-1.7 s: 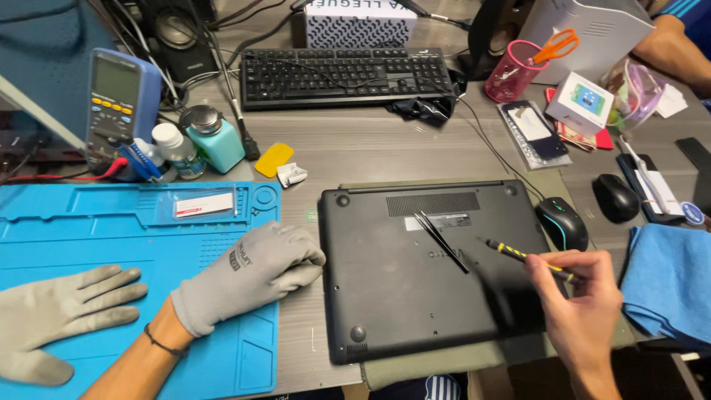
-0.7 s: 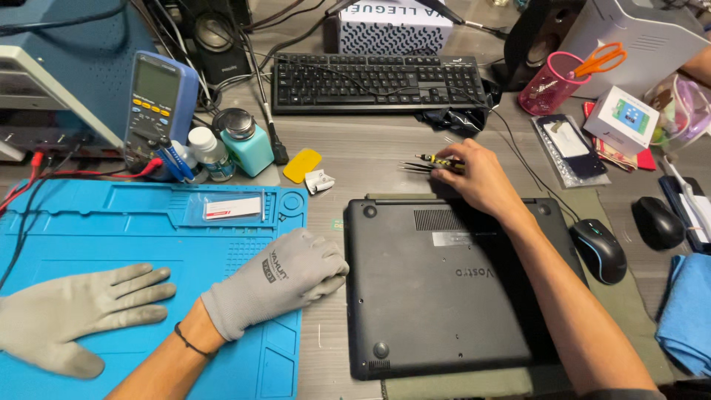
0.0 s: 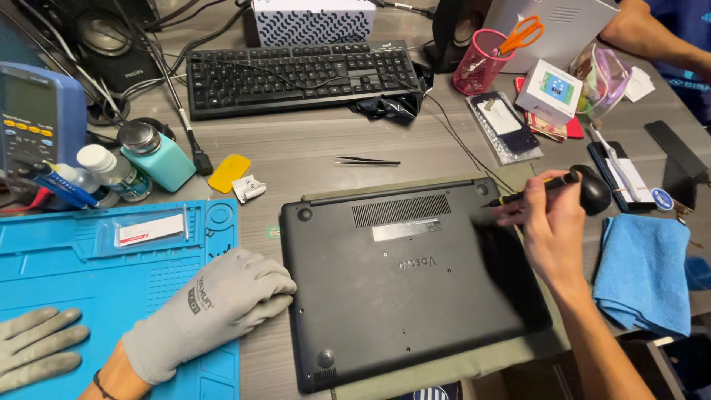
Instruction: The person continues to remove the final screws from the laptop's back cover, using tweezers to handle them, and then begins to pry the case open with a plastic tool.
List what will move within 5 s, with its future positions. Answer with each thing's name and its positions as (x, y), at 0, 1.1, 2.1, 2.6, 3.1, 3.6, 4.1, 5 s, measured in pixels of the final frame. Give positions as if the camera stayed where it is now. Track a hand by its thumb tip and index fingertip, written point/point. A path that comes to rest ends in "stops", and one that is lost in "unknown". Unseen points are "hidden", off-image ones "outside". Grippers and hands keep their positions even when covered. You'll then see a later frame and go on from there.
yellow and black screwdriver: (531, 191) (480, 166) (501, 173) (508, 348) (509, 374) (503, 373) (498, 372) (496, 371)
left hand: (289, 296)/(287, 300) (284, 298)/(275, 306) (287, 292)/(284, 297) (409, 212)/(419, 214) (440, 187)/(449, 187) (430, 184)/(441, 190) (436, 186)/(447, 188) (435, 184)/(446, 187)
right hand: (534, 181)/(538, 185) (472, 171)/(484, 138) (496, 179)/(522, 166) (509, 344)/(544, 358) (513, 373)/(546, 383) (506, 371)/(538, 382) (500, 370)/(532, 379) (497, 368)/(529, 378)

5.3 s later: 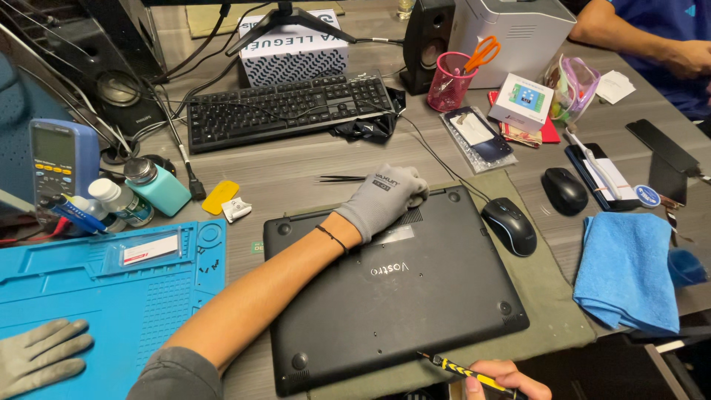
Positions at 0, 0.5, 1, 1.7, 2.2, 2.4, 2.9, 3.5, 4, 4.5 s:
yellow and black screwdriver: (472, 376) (472, 376) (471, 376) (506, 344) (468, 351) stops
left hand: (403, 199)/(415, 206) (415, 191)/(418, 196) (409, 199)/(419, 201) (411, 198)/(419, 198) (404, 198)/(418, 200) (403, 199)/(412, 204) (412, 193)/(416, 201) (418, 201)/(413, 196) (420, 197)/(414, 196) (421, 195)/(413, 194)
right hand: (473, 372)/(504, 380) (473, 373)/(504, 382) (472, 373)/(503, 381) (508, 343)/(543, 352) (469, 351)/(496, 357) stops

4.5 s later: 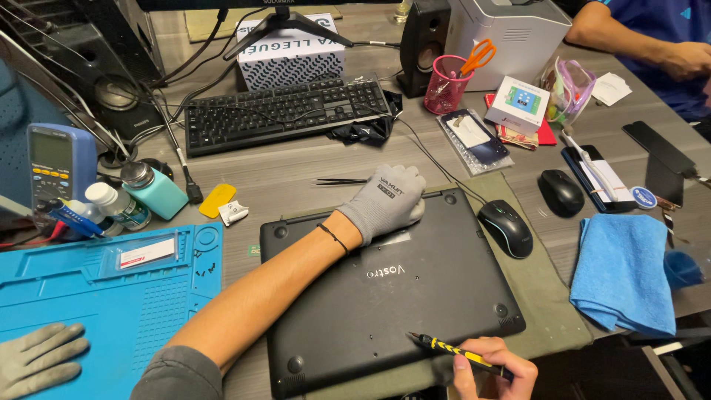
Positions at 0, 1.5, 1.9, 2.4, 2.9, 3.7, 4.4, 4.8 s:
left hand: (417, 197)/(409, 196) (420, 192)/(411, 194) (413, 185)/(408, 199) (409, 200)/(407, 205) (416, 189)/(411, 191) (400, 204)/(405, 205) (415, 192)/(422, 202) (419, 197)/(425, 202)

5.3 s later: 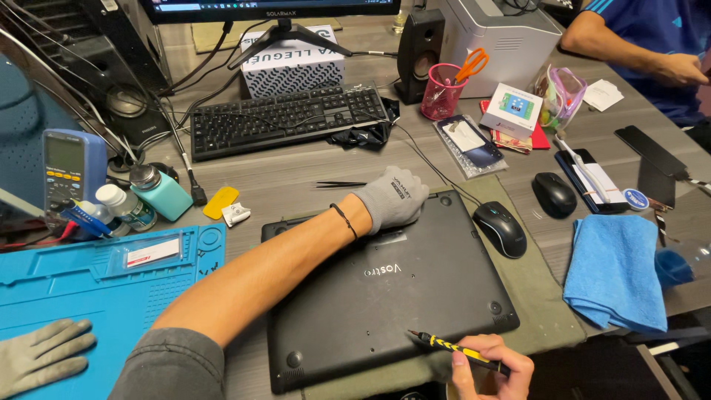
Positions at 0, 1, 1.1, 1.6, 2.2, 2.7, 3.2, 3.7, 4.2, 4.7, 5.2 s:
left hand: (421, 203)/(412, 199) (408, 193)/(410, 200) (409, 194)/(413, 199) (414, 199)/(415, 199) (412, 193)/(409, 199) (409, 194)/(410, 203) (418, 198)/(413, 203) (415, 199)/(417, 201) stops

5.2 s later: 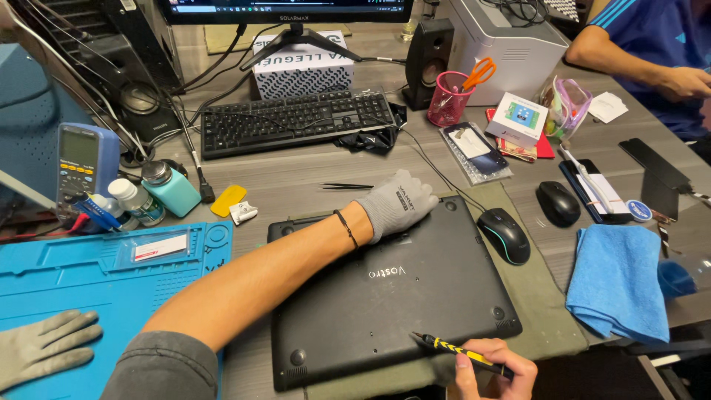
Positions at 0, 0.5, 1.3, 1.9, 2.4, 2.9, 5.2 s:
yellow and black screwdriver: (462, 353) (463, 353) (464, 357) (406, 360) (381, 355) (384, 358) hidden
left hand: (418, 202)/(419, 207) (416, 198)/(417, 204) (379, 172)/(384, 168) (244, 223)/(234, 223) (209, 234)/(169, 261) (199, 219)/(167, 250) (203, 267)/(196, 280)
right hand: (463, 354)/(489, 359) (464, 354)/(491, 359) (466, 357)/(494, 362) (411, 355)/(439, 372) (384, 350)/(409, 360) (386, 354)/(412, 364) unknown

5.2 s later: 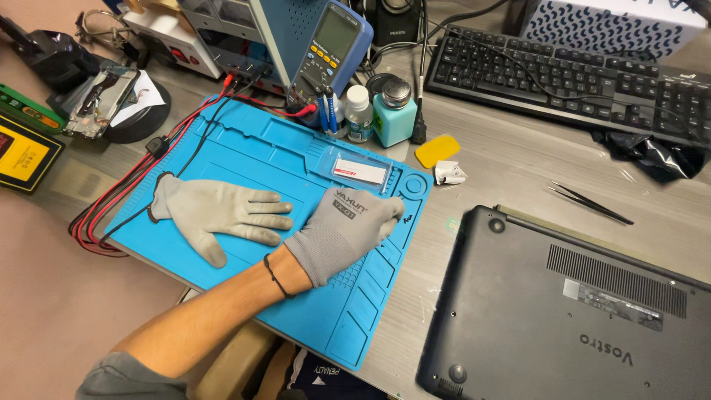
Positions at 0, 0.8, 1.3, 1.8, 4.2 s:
left hand: (393, 214)/(384, 224) (390, 191)/(400, 184) (478, 326)/(478, 308) (483, 298)/(499, 286) (419, 276)/(442, 272)

